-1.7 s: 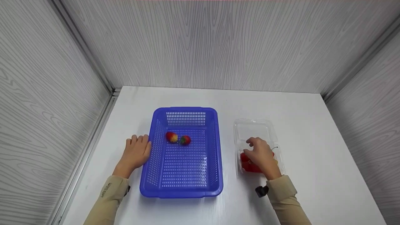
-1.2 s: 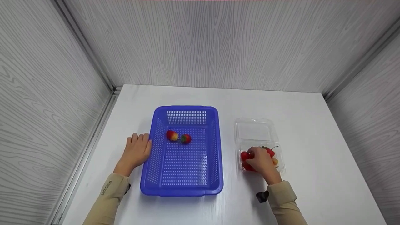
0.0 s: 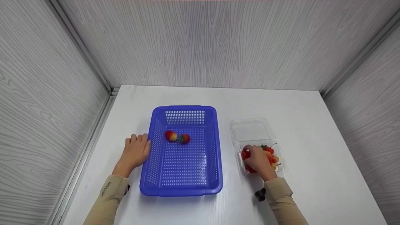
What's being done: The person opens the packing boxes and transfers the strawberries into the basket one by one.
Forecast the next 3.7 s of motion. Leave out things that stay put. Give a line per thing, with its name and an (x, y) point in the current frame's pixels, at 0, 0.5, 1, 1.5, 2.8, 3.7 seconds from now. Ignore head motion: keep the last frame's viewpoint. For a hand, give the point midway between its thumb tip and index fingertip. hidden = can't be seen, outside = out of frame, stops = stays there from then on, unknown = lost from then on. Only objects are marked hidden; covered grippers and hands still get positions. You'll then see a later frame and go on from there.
small round red strawberry: (246, 154) (247, 152) (247, 143) (228, 132) (196, 137) hidden
right hand: (241, 152) (242, 149) (244, 140) (225, 129) (195, 132) (196, 134)

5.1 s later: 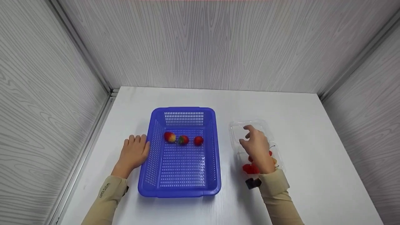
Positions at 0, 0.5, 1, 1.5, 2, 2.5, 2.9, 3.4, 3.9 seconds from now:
red strawberry with yellow top: hidden (261, 156) (262, 155) (261, 155) (261, 154) (261, 151) (257, 147) (243, 140) (222, 137)
right hand: (240, 131) (255, 151) (254, 153) (257, 153) (257, 151) (258, 148) (254, 143) (239, 136) (217, 132)

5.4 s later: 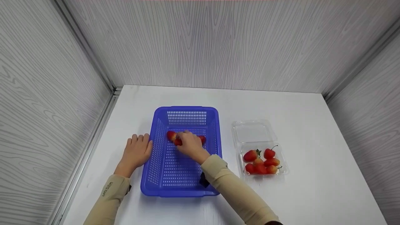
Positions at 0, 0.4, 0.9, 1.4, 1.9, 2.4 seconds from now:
red strawberry with yellow top: (178, 142) (174, 147) (172, 151) (172, 154) (173, 157) (175, 158)
right hand: (175, 139) (172, 143) (170, 148) (169, 149) (167, 153) (176, 137)

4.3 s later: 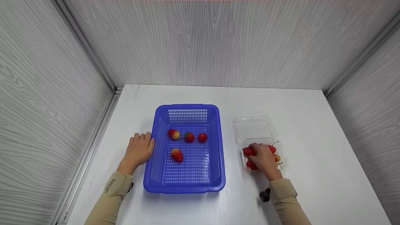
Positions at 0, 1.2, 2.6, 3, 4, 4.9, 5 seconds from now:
long strawberry with green stem: (249, 151) (238, 137) (189, 145) (190, 154) stops
right hand: (246, 148) (234, 135) (188, 144) (190, 150) (186, 149) (212, 130) (223, 130)

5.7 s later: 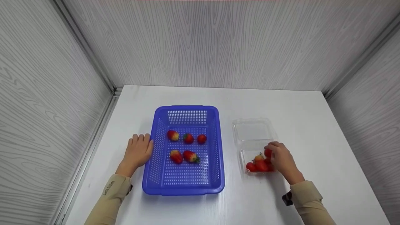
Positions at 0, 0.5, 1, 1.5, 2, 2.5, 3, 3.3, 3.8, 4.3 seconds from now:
red fruit with thin stem: (268, 153) (265, 153) (264, 152) (264, 147) (248, 141) (227, 138) (206, 140) (206, 143) (205, 143) hidden
right hand: (266, 147) (262, 150) (260, 149) (259, 144) (245, 138) (223, 136) (203, 136) (203, 142) (204, 144) (197, 142)

